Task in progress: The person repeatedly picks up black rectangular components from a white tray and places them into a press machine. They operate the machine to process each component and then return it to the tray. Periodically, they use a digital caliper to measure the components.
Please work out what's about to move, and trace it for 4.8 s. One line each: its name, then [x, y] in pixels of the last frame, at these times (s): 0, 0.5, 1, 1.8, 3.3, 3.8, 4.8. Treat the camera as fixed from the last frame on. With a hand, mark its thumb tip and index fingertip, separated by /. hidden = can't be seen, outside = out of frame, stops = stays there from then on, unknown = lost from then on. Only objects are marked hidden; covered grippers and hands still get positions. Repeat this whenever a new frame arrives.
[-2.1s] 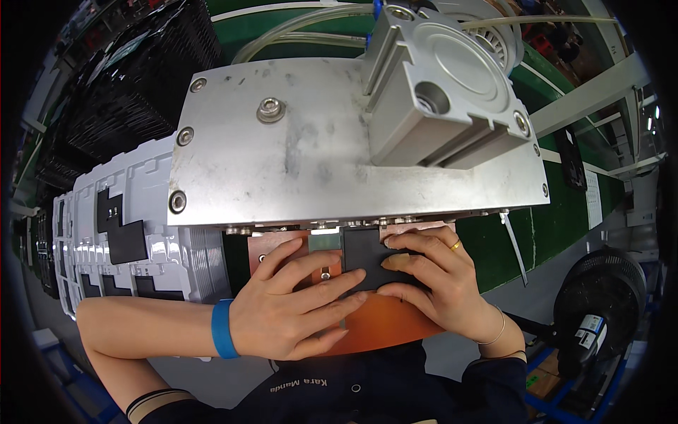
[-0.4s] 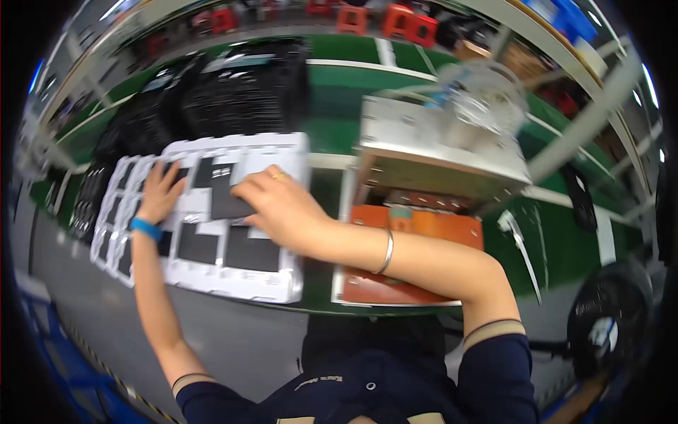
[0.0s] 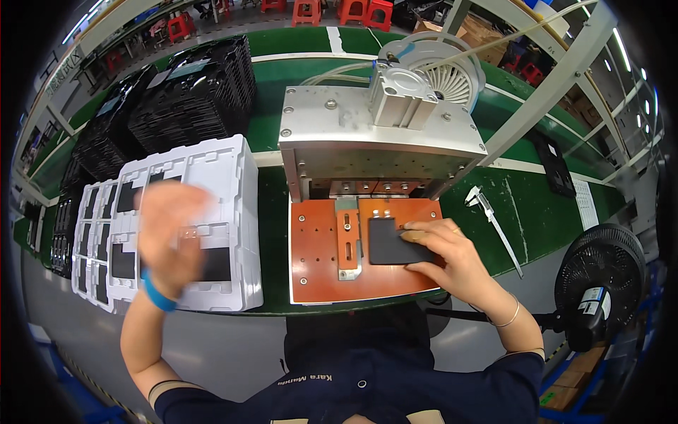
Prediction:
black L-shaped battery cell: [392, 246] [375, 250] [374, 248] [374, 226] [377, 235] [373, 229] [194, 183]
left hand: [200, 230]/[202, 202] [348, 297]/[366, 267] [350, 298]/[366, 268] [357, 294]/[366, 248] [358, 294]/[364, 253] [357, 291]/[366, 249] [184, 176]/[181, 173]
right hand: [411, 268]/[407, 235] [381, 243]/[372, 224] [379, 241]/[368, 220] [387, 250]/[391, 228] [389, 256]/[397, 239] [388, 252]/[390, 233] [286, 264]/[281, 240]

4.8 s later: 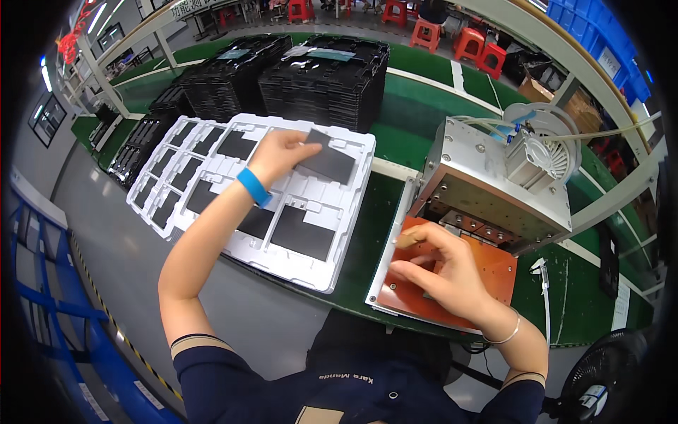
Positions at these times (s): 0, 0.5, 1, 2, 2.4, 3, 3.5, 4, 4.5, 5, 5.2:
black L-shaped battery cell: [280, 150] [276, 150] [270, 142] [467, 273] [467, 280] [461, 283] [462, 282] [463, 284] [467, 272] [468, 261] [468, 262]
black L-shaped battery cell: [255, 222] [267, 215] [260, 225] [335, 184] stops
left hand: [315, 149]/[309, 145] [275, 217]/[271, 209] [275, 210]/[258, 211] [435, 293]/[439, 281] [424, 313]/[433, 296] [410, 335]/[437, 302] [408, 331]/[435, 300] [410, 331]/[435, 301] [417, 327]/[442, 291] stops
right hand: [398, 265]/[402, 243] [291, 164]/[293, 145] [284, 153]/[287, 131] [474, 271]/[480, 260] [467, 287]/[474, 272] [466, 283]/[465, 261] [467, 277]/[465, 259] [471, 282]/[473, 261] [465, 302]/[476, 280] [467, 291]/[478, 271] [467, 292]/[478, 272]

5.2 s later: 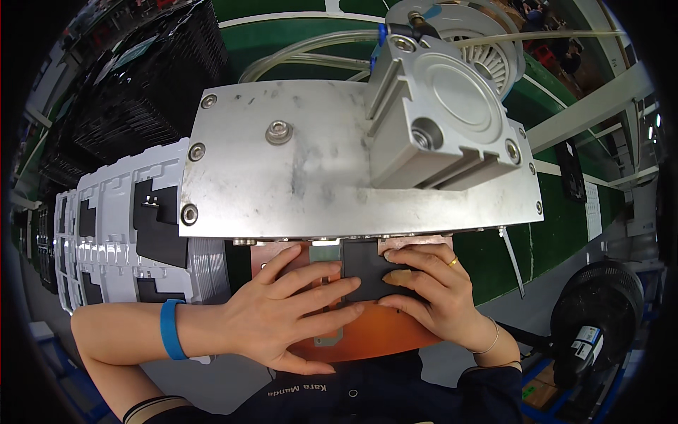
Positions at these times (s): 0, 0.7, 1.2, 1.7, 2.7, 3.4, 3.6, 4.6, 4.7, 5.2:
black L-shaped battery cell: [369, 273] [368, 280] [369, 276] [369, 273] [385, 331] [100, 242] [96, 211] [113, 215] stops
black L-shaped battery cell: [160, 238] [160, 238] [160, 238] [160, 238] [160, 238] [160, 238] [160, 238] [403, 312] [389, 309] [366, 302]
left hand: [333, 373]/[350, 313] [333, 373]/[353, 314] [334, 368]/[351, 312] [329, 360]/[351, 306] [359, 335]/[348, 321] [70, 259]/[76, 239] [72, 218]/[79, 208] [192, 303]/[184, 273] [280, 339]/[293, 319] [323, 331]/[349, 323]
right hand: [384, 303]/[392, 278] [385, 306]/[394, 285] [384, 304]/[396, 285] [386, 295]/[393, 278] [403, 323]/[419, 304] [410, 276]/[413, 266] [250, 305]/[240, 292] [423, 327]/[418, 301] [417, 320]/[409, 295] [378, 282]/[366, 270]

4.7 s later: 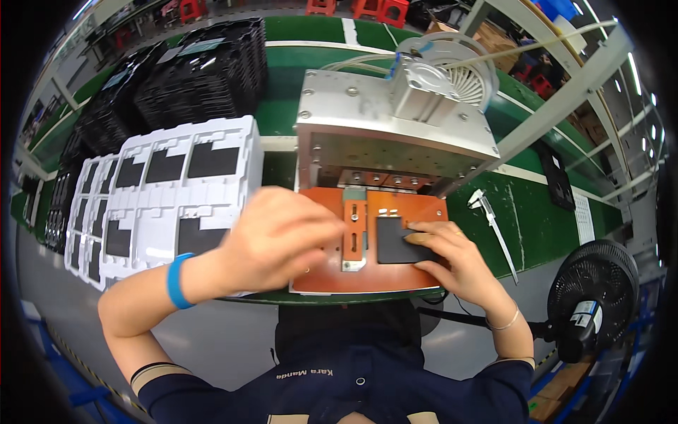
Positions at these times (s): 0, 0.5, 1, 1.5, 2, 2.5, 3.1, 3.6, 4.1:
black L-shaped battery cell: [399, 245] [381, 239] [380, 240] [382, 241] [381, 222] [381, 227] [381, 225] [381, 223] [425, 229]
left hand: [317, 251]/[333, 224] [344, 272]/[367, 261] [343, 281]/[373, 261] [343, 291]/[368, 266] [348, 291]/[378, 252] [350, 291]/[374, 257] [351, 290]/[373, 254] [344, 282]/[373, 249] [339, 271]/[373, 241]
right hand: [422, 264]/[414, 236] [389, 232]/[380, 216] [388, 235]/[375, 213] [394, 265]/[398, 236] [392, 246]/[396, 223] [392, 249]/[398, 228] [392, 248]/[401, 230] [393, 244]/[400, 223] [431, 228]/[444, 216]

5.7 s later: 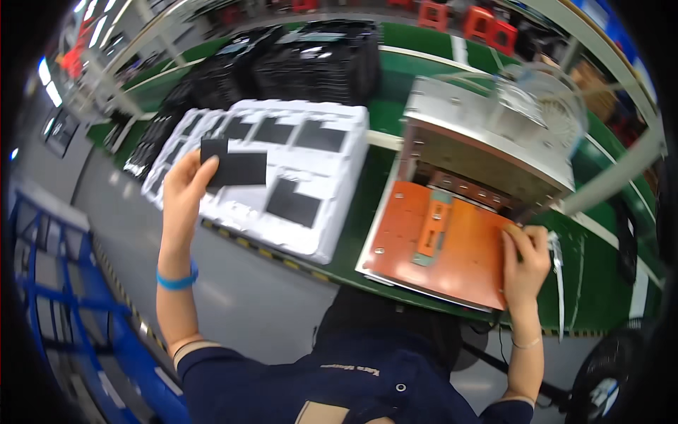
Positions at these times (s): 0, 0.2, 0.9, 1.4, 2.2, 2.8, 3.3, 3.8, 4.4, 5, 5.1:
black L-shaped battery cell: [233, 166] [196, 171] [240, 189] stops
black L-shaped battery cell: [293, 204] [293, 204] [285, 204] [277, 197] [469, 257] [451, 256] [450, 254] [454, 249] [459, 229] [458, 236] [458, 236]
black L-shaped battery cell: [204, 183] [204, 183] [212, 188] [204, 175] [297, 153] stops
left hand: [215, 159]/[219, 156] [181, 164]/[185, 164] [214, 170]/[213, 170] [221, 145]/[210, 158] [248, 196]/[254, 180] [395, 265]/[420, 249] [396, 280]/[423, 274] [396, 293]/[427, 274] unknown
right hand: [508, 234]/[511, 226] [505, 236]/[507, 230] [300, 222]/[311, 192] [288, 202]/[291, 184] [476, 263]/[480, 246] [457, 251]/[456, 232] [459, 255]/[454, 229] [457, 281]/[469, 257] [462, 259]/[473, 240] [462, 261]/[474, 246] [462, 261]/[475, 247]

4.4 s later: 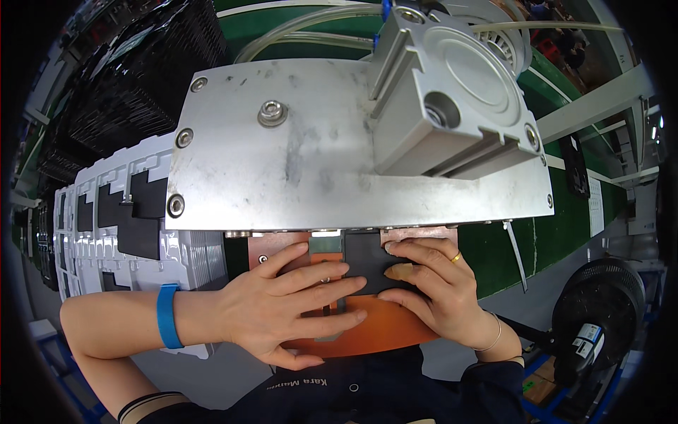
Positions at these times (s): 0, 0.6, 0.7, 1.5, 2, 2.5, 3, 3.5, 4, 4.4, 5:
black L-shaped battery cell: [371, 266] [371, 273] [372, 273] [372, 265] [404, 285] [400, 352] [372, 362] [189, 328] [99, 275] [94, 288] [91, 286]
black L-shaped battery cell: [137, 233] [137, 233] [137, 233] [137, 233] [137, 233] [137, 233] [137, 233] [137, 233] [139, 223] [132, 276] [379, 317]
right hand: [386, 296]/[394, 272] [385, 299]/[398, 280] [385, 298]/[399, 281] [386, 294]/[400, 276] [407, 296]/[433, 271] [397, 320]/[393, 307] [396, 325]/[394, 317] [251, 291]/[248, 270] [164, 240]/[155, 210] [185, 283]/[153, 261] [399, 314]/[399, 288]

